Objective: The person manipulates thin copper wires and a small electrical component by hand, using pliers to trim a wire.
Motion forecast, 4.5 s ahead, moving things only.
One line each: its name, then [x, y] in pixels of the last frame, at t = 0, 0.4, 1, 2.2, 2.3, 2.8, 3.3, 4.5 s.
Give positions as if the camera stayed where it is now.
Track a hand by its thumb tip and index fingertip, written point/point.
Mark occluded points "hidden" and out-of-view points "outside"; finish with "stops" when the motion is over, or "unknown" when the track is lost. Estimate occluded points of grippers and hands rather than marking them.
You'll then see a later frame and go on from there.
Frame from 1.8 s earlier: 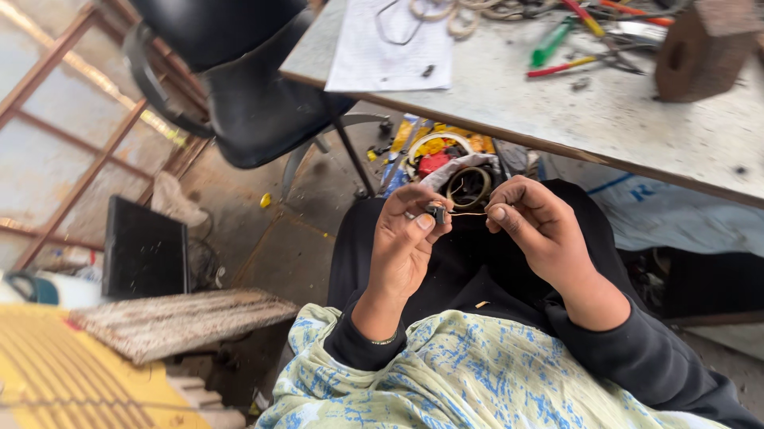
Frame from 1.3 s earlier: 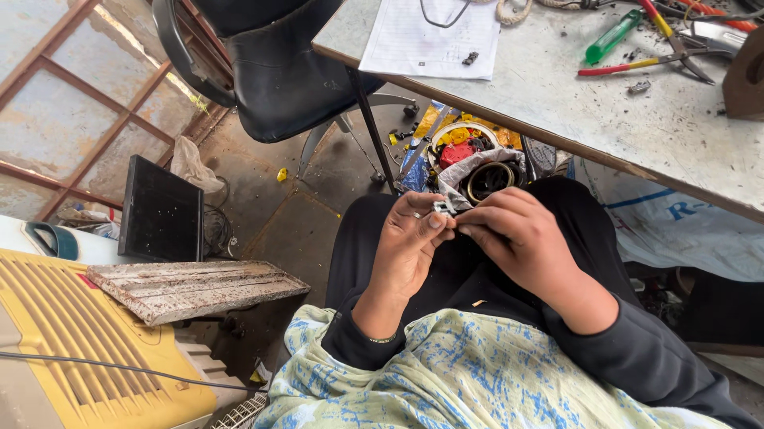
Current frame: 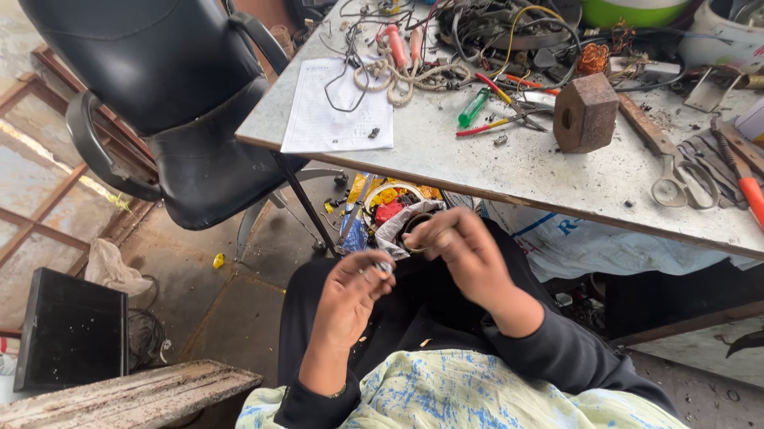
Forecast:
small black copper-wound component: [382, 268] [396, 272] [395, 267] hidden hidden [487, 262] [483, 253] [460, 241]
thin copper wire: [420, 259] [432, 265] hidden hidden hidden [512, 273] [504, 272] [497, 265]
left hand: [373, 273]/[382, 261] [391, 280]/[392, 264] [398, 278]/[398, 263] [407, 275]/[414, 274] [426, 268]/[431, 264] [474, 264]/[486, 259] [475, 259]/[477, 249] [448, 238]/[459, 232]
right hand: [440, 233]/[433, 235] [488, 222]/[479, 225] [429, 265]/[427, 235] [478, 266]/[469, 249] [455, 274]/[453, 264] [512, 319]/[511, 308] [532, 308]/[524, 290] [510, 283]/[511, 256]

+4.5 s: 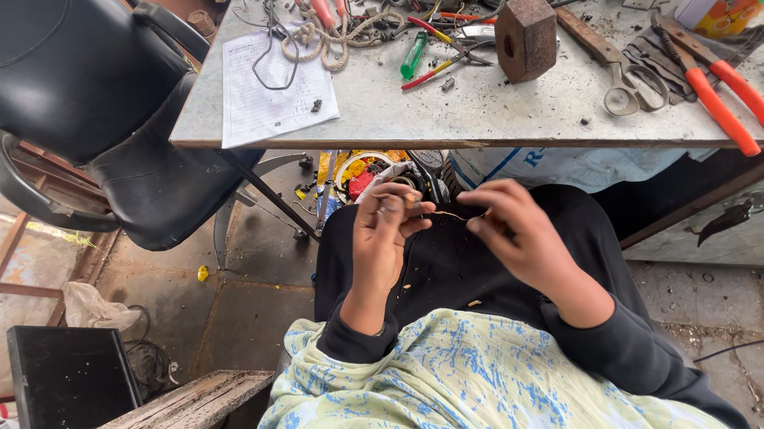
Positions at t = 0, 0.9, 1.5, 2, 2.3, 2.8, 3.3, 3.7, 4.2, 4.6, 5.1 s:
small black copper-wound component: [408, 200] [462, 233] [465, 220] [464, 219] [456, 223] [393, 213] [371, 234] [358, 255] [395, 244] [443, 244] [475, 227]
thin copper wire: [451, 214] [482, 246] [486, 245] [486, 244] [479, 242] [424, 227] [397, 214] [385, 260] [421, 236] [457, 240] [502, 244]
left hand: [395, 201]/[405, 192] [456, 236]/[463, 217] [465, 232]/[465, 211] [455, 225]/[473, 211] [451, 230]/[462, 210] [392, 225]/[389, 201] [378, 247]/[366, 225] [350, 263]/[355, 232] [387, 255]/[392, 228] [437, 241]/[446, 233] [465, 217]/[474, 208]
right hand: [469, 229]/[462, 202] [484, 223]/[492, 216] [490, 226]/[495, 222] [496, 225]/[502, 218] [485, 216]/[489, 206] [416, 244]/[412, 204] [427, 189]/[419, 190] [417, 236]/[411, 248] [424, 262]/[410, 225] [467, 256]/[464, 237] [526, 270]/[539, 264]

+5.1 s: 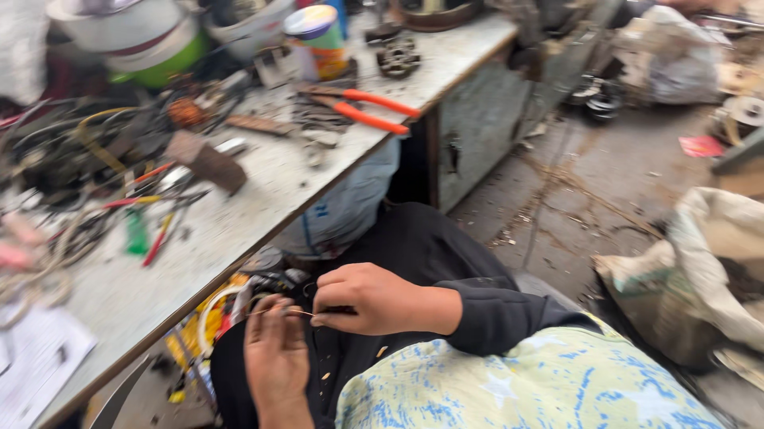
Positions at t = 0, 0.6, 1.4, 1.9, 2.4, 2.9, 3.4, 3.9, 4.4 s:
small black copper-wound component: [292, 311] [333, 328] [283, 325] [277, 329] [244, 345] [329, 328] [304, 325] [250, 335] [292, 314]
thin copper wire: [307, 313] [307, 310] [307, 305] [313, 299] [342, 266] [386, 272] [319, 323] [291, 295] [323, 310]
left hand: [277, 312]/[280, 298] [321, 321]/[326, 300] [287, 330]/[278, 318] [280, 342]/[268, 323] [249, 355]/[233, 338] [342, 338]/[336, 320] [311, 331]/[302, 317] [256, 343]/[242, 327] [289, 323]/[286, 307]
right hand: [318, 326]/[324, 314] [329, 294]/[332, 282] [325, 324]/[304, 288] [345, 288]/[347, 275] [430, 199]/[434, 193] [400, 180]/[391, 203] [312, 348]/[284, 305] [337, 268]/[328, 271] [356, 261]/[350, 283]

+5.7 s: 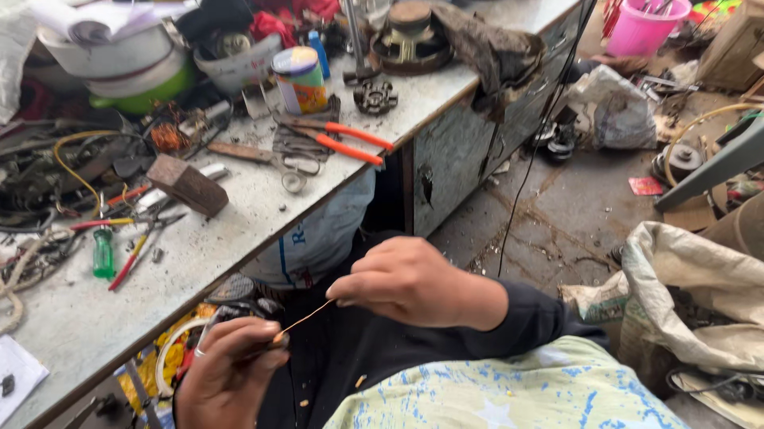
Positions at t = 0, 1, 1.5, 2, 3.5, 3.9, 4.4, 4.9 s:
small black copper-wound component: [278, 340] [319, 327] [337, 322] [345, 328] [334, 319] [327, 359] [290, 327] [276, 327]
thin copper wire: [309, 316] hidden hidden [372, 275] hidden [329, 327] [317, 318] [297, 321]
left hand: [282, 352]/[270, 328] [341, 307]/[331, 302] [323, 322]/[329, 303] [341, 338]/[344, 320] [327, 335]/[324, 320] [322, 373]/[319, 352] [293, 340]/[286, 321] [279, 340]/[276, 324]
right hand: [347, 310]/[332, 298] [361, 310]/[355, 311] [340, 311]/[324, 252] [353, 300]/[335, 256] [367, 352]/[392, 324] [337, 343]/[333, 314] [357, 328]/[367, 315] [329, 327]/[309, 319]

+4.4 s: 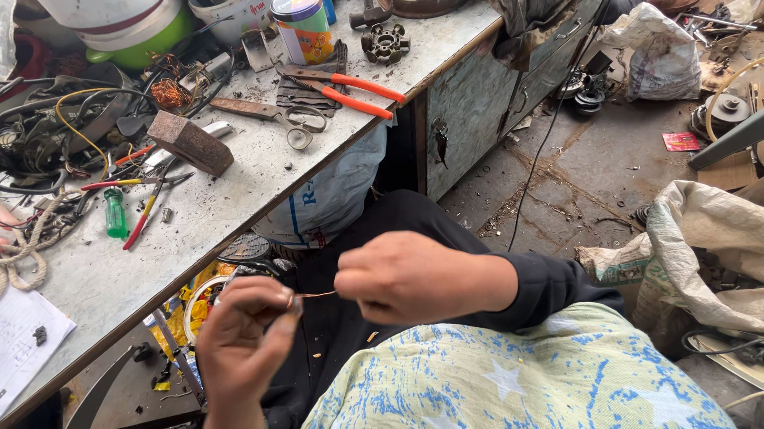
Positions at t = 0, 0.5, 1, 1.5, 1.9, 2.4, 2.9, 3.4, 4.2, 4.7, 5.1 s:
small black copper-wound component: [295, 303] [281, 303] [231, 355] outside [230, 407] outside [214, 419] [141, 410] [125, 370] [216, 351] [216, 339]
thin copper wire: [320, 294] [300, 297] [240, 353] [200, 384] [234, 308] [214, 344] [198, 381] [181, 372] [192, 359] [224, 306] [231, 290]
left hand: [297, 315]/[290, 297] [285, 315]/[281, 300] [238, 366]/[212, 356] outside [235, 414]/[208, 401] outside [227, 427]/[203, 408] [159, 420]/[125, 421] [148, 370]/[111, 364] [230, 360]/[210, 344] [228, 348]/[208, 325]
right hand: [360, 304]/[369, 291] [330, 303]/[309, 294] [262, 361]/[244, 346] [237, 344]/[210, 343] [209, 267]/[206, 273] [259, 297]/[246, 289] [220, 399]/[134, 357] [225, 352]/[196, 351] [240, 351]/[212, 354] [227, 262]/[218, 259] [235, 250]/[235, 242]

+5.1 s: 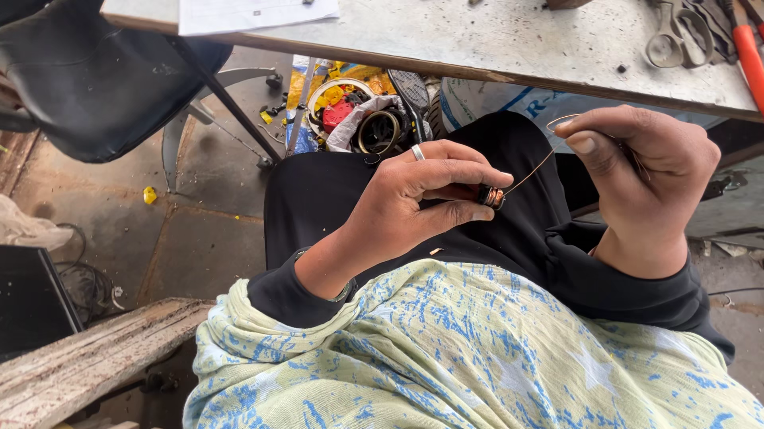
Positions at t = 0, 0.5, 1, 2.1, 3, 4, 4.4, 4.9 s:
small black copper-wound component: [492, 197] [514, 179] hidden [650, 234] [688, 218] [700, 294] [700, 238] [652, 242]
thin copper wire: [537, 167] [547, 161] [581, 177] [678, 248] [717, 265] outside [756, 281] [672, 266]
left hand: [487, 213]/[504, 180] [509, 192]/[516, 160] [472, 118]/[497, 114] [640, 222]/[657, 214] [679, 210]/[699, 198] [690, 297]/[722, 283] [688, 240]/[709, 221] [639, 241]/[661, 225]
right hand: [570, 133]/[576, 124] [636, 196]/[607, 188] [692, 214]/[660, 214] [688, 276]/[697, 271] [739, 309]/[747, 303] outside outside [679, 279]/[689, 269]

